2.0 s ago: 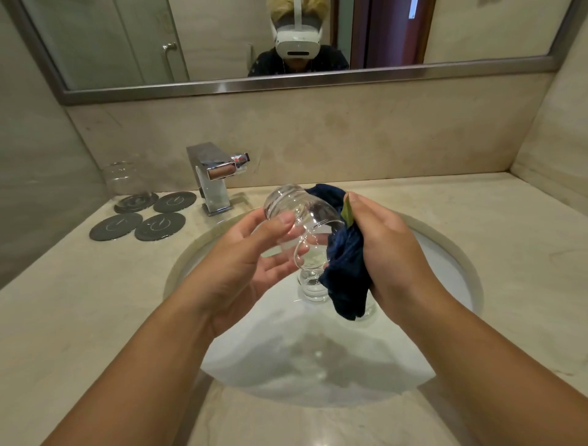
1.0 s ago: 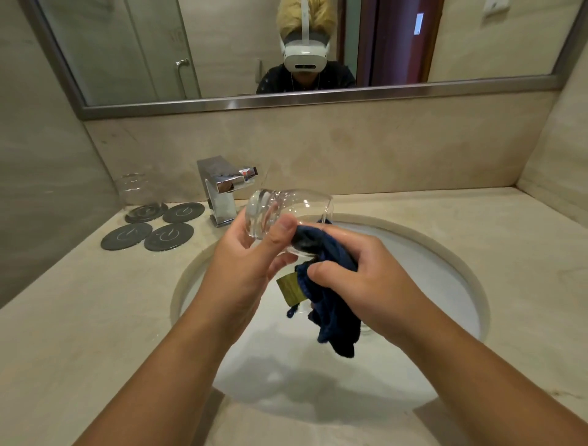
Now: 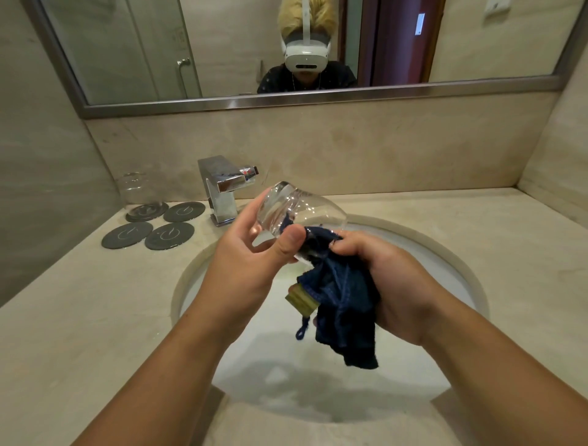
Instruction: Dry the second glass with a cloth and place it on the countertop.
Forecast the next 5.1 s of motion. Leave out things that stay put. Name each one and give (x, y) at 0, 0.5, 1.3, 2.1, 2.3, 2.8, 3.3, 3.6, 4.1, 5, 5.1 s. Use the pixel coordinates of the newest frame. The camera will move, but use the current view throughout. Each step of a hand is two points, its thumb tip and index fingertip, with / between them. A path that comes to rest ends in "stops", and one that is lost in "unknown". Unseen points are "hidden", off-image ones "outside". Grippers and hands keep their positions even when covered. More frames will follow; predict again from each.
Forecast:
clear drinking glass: (301, 219) (308, 214) (291, 209) (304, 211) (306, 215) (302, 217) (298, 223) (308, 214) (306, 218) (300, 220) (299, 219)
dark blue cloth: (342, 296) (347, 300) (326, 295) (335, 296) (328, 293) (328, 303) (324, 310) (331, 299) (332, 305) (326, 304) (324, 308)
left hand: (311, 225)/(280, 189) (308, 233)/(286, 179) (300, 217)/(267, 170) (316, 231)/(280, 167) (308, 234)/(277, 172) (323, 246)/(282, 181) (316, 241)/(292, 207) (322, 241)/(281, 182) (322, 240)/(288, 188) (315, 226)/(315, 214) (317, 226)/(311, 219)
right hand: (327, 249)/(299, 242) (308, 255)/(299, 248) (288, 267)/(288, 238) (294, 271)/(293, 248) (294, 255)/(291, 248) (288, 277)/(284, 257) (296, 274)/(279, 265) (297, 269)/(287, 251) (290, 277)/(281, 253) (291, 262)/(286, 264) (293, 261)/(288, 266)

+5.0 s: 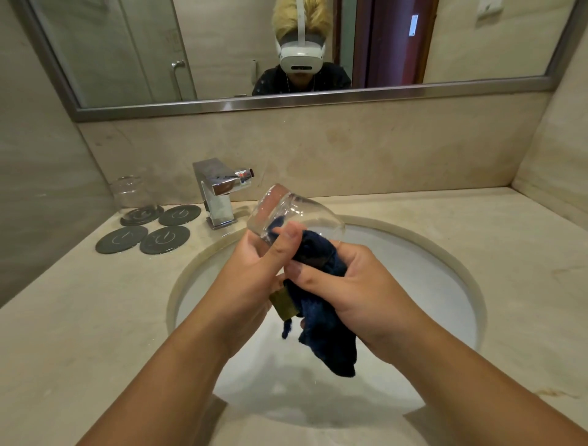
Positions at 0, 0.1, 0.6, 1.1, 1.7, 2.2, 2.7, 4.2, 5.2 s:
clear drinking glass: (296, 223) (295, 222) (296, 215) (296, 222) (294, 225) (293, 218) (302, 215) (304, 211) (300, 221)
left hand: (311, 229)/(311, 217) (313, 229)/(308, 222) (310, 234)/(296, 211) (310, 238)/(299, 231) (304, 223)/(296, 227) (308, 222)/(300, 227) (308, 240)/(295, 214) (309, 225)/(303, 234) (307, 238)/(300, 231)
right hand: (287, 266)/(283, 268) (289, 265)/(284, 269) (286, 265)/(282, 263) (284, 283)/(278, 274) (286, 270)/(287, 280) (292, 265)/(279, 256) (291, 264)/(284, 249) (299, 259)/(291, 263) (294, 271)/(286, 253)

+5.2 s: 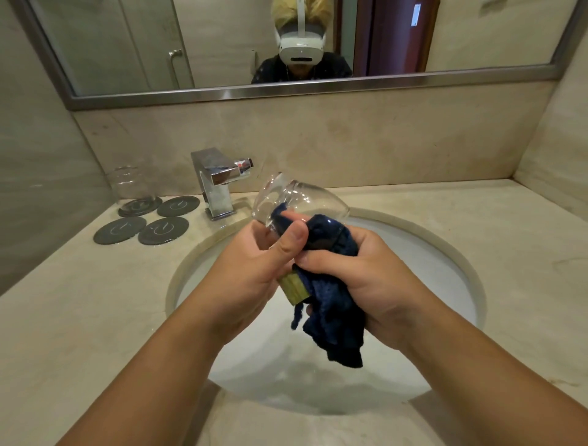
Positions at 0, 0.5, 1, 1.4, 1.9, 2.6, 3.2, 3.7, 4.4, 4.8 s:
left hand: (307, 226)/(300, 221) (308, 216)/(314, 230) (287, 216)/(324, 232) (304, 217)/(302, 213) (298, 226)/(297, 208) (304, 221)/(304, 211) (295, 222)/(293, 206) (307, 227)/(300, 203) (302, 224)/(301, 199) (313, 220)/(296, 193)
right hand: (294, 260)/(286, 242) (295, 264)/(286, 255) (297, 261)/(285, 251) (299, 244)/(282, 217) (296, 228)/(281, 229) (304, 212)/(272, 221) (321, 213)/(285, 215) (321, 211)/(281, 217) (308, 218)/(278, 224) (312, 211)/(283, 213)

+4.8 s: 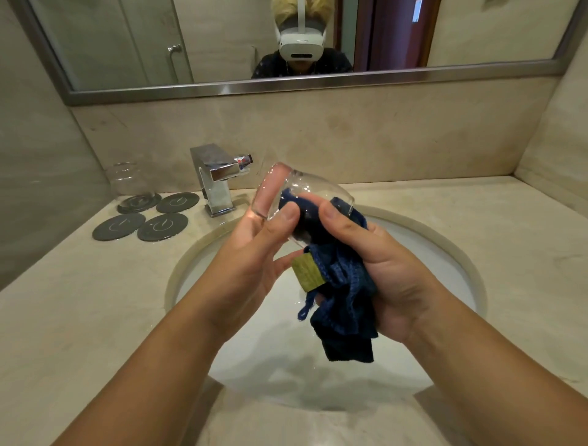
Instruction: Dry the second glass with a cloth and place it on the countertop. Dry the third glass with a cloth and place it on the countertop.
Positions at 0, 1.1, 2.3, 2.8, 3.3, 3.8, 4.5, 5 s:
clear drinking glass: (303, 200) (300, 224) (203, 221) (155, 200) (166, 185) (173, 187) stops
dark blue cloth: (341, 285) (357, 256) (265, 262) (208, 264) (205, 250) (214, 253) (218, 249) (293, 251)
left hand: (313, 215)/(296, 189) (307, 240)/(294, 215) (206, 218)/(181, 196) (154, 185)/(123, 167) (171, 173)/(149, 149) (182, 176)/(162, 153) (178, 171)/(162, 151) (229, 200)/(223, 162)
right hand: (312, 206)/(283, 209) (335, 203)/(330, 192) (240, 208)/(228, 209) (180, 223)/(183, 237) (190, 241)/(185, 243) (199, 249)/(193, 249) (202, 244)/(197, 245) (272, 220)/(264, 220)

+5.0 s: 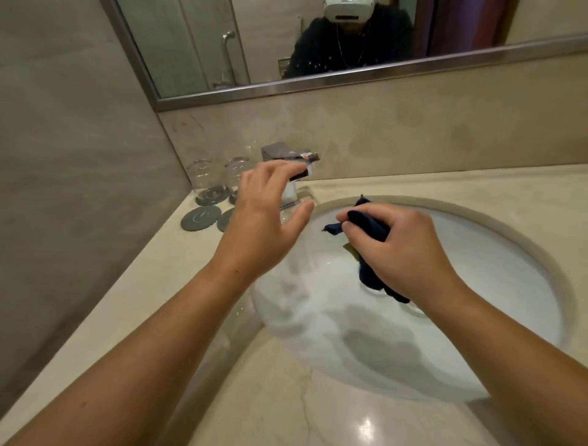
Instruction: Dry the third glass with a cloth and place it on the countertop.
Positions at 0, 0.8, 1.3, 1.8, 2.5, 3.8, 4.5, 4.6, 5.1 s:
dark blue cloth: (369, 253) (448, 248) (441, 248) (419, 270) (408, 270) (397, 272) (405, 270) (401, 271) (395, 270)
clear drinking glass: (371, 289) (392, 272) (374, 262) (384, 261) (370, 251) (358, 230) (370, 236) (369, 241) (363, 238)
left hand: (308, 203)/(302, 167) (389, 285)/(400, 242) (377, 266)/(359, 238) (392, 263)/(366, 249) (395, 272)/(380, 221) (375, 252)/(368, 221) (388, 260)/(379, 208) (385, 267)/(369, 200) (387, 258)/(358, 199)
right hand: (349, 223)/(342, 222) (447, 206)/(438, 208) (441, 203)/(431, 216) (412, 226)/(395, 228) (388, 228)/(368, 212) (389, 216)/(373, 237) (401, 210)/(375, 212) (393, 219)/(370, 203) (381, 228)/(360, 204)

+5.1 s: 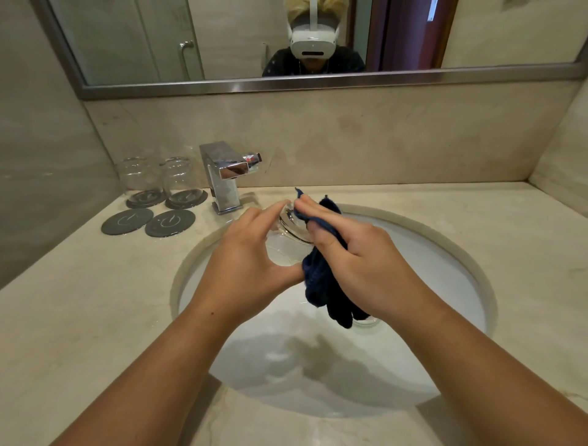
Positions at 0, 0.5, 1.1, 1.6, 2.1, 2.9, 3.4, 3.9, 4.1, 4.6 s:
dark blue cloth: (325, 271) (333, 271) (311, 264) (325, 266) (332, 259) (327, 270) (314, 268) stops
clear drinking glass: (291, 235) (291, 226) (276, 210) (292, 207) (298, 204) (304, 195) (289, 203) (295, 202) (289, 200) (292, 198)
left hand: (317, 258)/(293, 199) (312, 248)/(279, 208) (308, 209)/(265, 199) (294, 207)/(279, 185) (283, 212)/(272, 188) (275, 190)/(294, 182) (283, 197)/(274, 184) (272, 198)/(279, 182) (284, 187)/(282, 188) (261, 191)/(283, 192)
right hand: (311, 225)/(291, 201) (331, 210)/(306, 219) (304, 224)/(293, 184) (324, 199)/(309, 176) (360, 182)/(317, 165) (337, 198)/(311, 182) (316, 215)/(313, 170) (323, 210)/(321, 167) (317, 212)/(315, 166) (322, 209)/(321, 167)

